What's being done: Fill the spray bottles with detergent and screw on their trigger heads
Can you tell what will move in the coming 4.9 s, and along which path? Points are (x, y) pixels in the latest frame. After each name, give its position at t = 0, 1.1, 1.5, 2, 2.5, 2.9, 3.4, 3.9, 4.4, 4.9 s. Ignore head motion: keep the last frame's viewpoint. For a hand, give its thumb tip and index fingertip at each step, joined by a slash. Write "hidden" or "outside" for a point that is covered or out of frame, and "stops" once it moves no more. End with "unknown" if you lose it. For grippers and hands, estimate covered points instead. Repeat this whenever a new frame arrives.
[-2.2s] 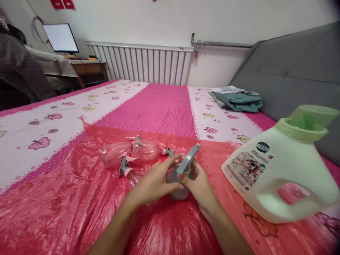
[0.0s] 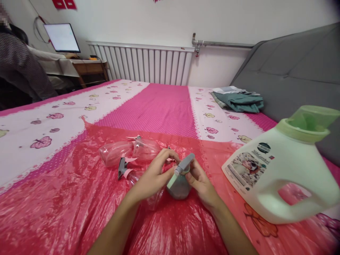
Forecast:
gray-green spray bottle with trigger head: (180, 183) (180, 180) (179, 181) (187, 176) (189, 177) (188, 172) (188, 179) (188, 176) (188, 181) (189, 180)
left hand: (180, 167)/(182, 162) (170, 152)/(175, 161) (170, 154)/(178, 160) (176, 159)/(178, 154) (193, 210)/(193, 157) (193, 200)/(191, 158) (189, 208)/(189, 162) (190, 203)/(190, 161) (188, 208)/(193, 167) (194, 209)/(191, 164)
right hand: (186, 171)/(180, 161) (183, 173)/(181, 161) (187, 171)/(179, 165) (198, 164)/(191, 159) (201, 168)/(195, 162) (196, 165)/(188, 158) (195, 171)/(183, 161) (195, 168)/(184, 156) (193, 176)/(183, 158) (191, 167)/(186, 155)

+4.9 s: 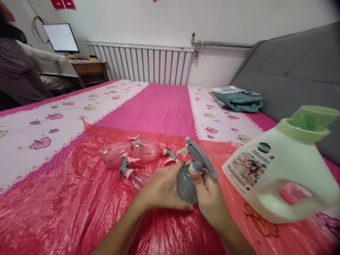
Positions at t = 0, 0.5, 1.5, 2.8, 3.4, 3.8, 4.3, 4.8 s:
gray-green spray bottle with trigger head: (190, 181) (188, 187) (191, 181) (196, 168) (203, 149) (200, 152) (204, 151) (204, 151)
clear pink spray bottle body: (140, 181) (140, 181) (140, 181) (140, 181) (140, 181) (140, 181) (140, 181) (141, 191)
left hand: (194, 210)/(192, 165) (185, 217)/(193, 174) (196, 209)/(197, 171) (173, 160)/(169, 146) (128, 158)/(124, 164) (128, 165)/(124, 165) (130, 168)/(125, 171) (133, 160)/(128, 168)
right hand: (192, 168)/(187, 155) (198, 178)/(185, 168) (194, 171)/(184, 162) (199, 157)/(200, 150) (205, 134)/(211, 135) (202, 141)/(209, 140) (204, 159)/(213, 151) (154, 199)/(161, 170)

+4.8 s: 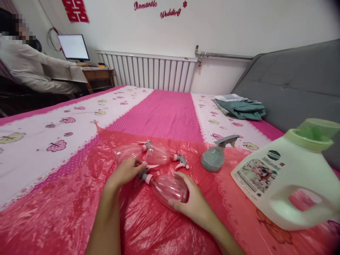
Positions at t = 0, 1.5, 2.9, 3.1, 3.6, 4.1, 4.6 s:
clear pink spray bottle body: (171, 189) (198, 183) (200, 180) (200, 180) (203, 179) (202, 178) (204, 176)
gray and pink trigger head with tube: (143, 173) (185, 168) (180, 161) (181, 161) (180, 159) (176, 157) (150, 147)
left hand: (148, 163)/(142, 170) (187, 174)/(184, 166) (194, 172)/(179, 150) (197, 175)/(181, 147) (195, 172)/(177, 144) (192, 167)/(174, 146) (161, 146)/(152, 136)
right hand: (170, 201)/(174, 173) (186, 194)/(192, 166) (189, 185)/(196, 164) (190, 184)/(197, 164) (189, 182)/(199, 163) (190, 181)/(199, 164) (194, 179)/(201, 163)

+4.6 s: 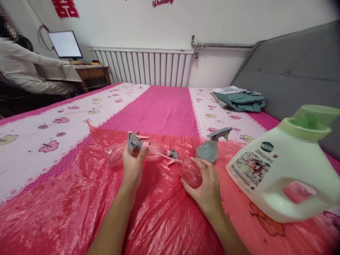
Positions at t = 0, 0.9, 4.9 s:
clear pink spray bottle body: (190, 173) (186, 175) (177, 185)
gray and pink trigger head with tube: (135, 145) (143, 151) (144, 174)
translucent green detergent cap: (314, 117) (314, 117) (196, 164)
left hand: (147, 144)/(139, 133) (147, 152)/(143, 143) (196, 173)/(216, 153)

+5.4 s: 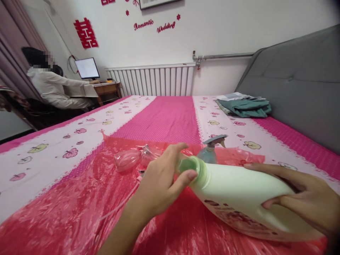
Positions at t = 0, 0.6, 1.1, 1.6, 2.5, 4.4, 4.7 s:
pale green detergent jug: hidden (252, 199) (251, 200) (248, 196) (256, 195) (234, 183) (238, 184)
translucent green detergent cap: (183, 164) (138, 160) (110, 185) stops
left hand: (194, 166)/(188, 153) (126, 163)/(134, 162) (116, 190)/(112, 182) (89, 191)/(82, 184) (248, 216)/(219, 176) (234, 209)/(223, 174) (192, 196)/(180, 173)

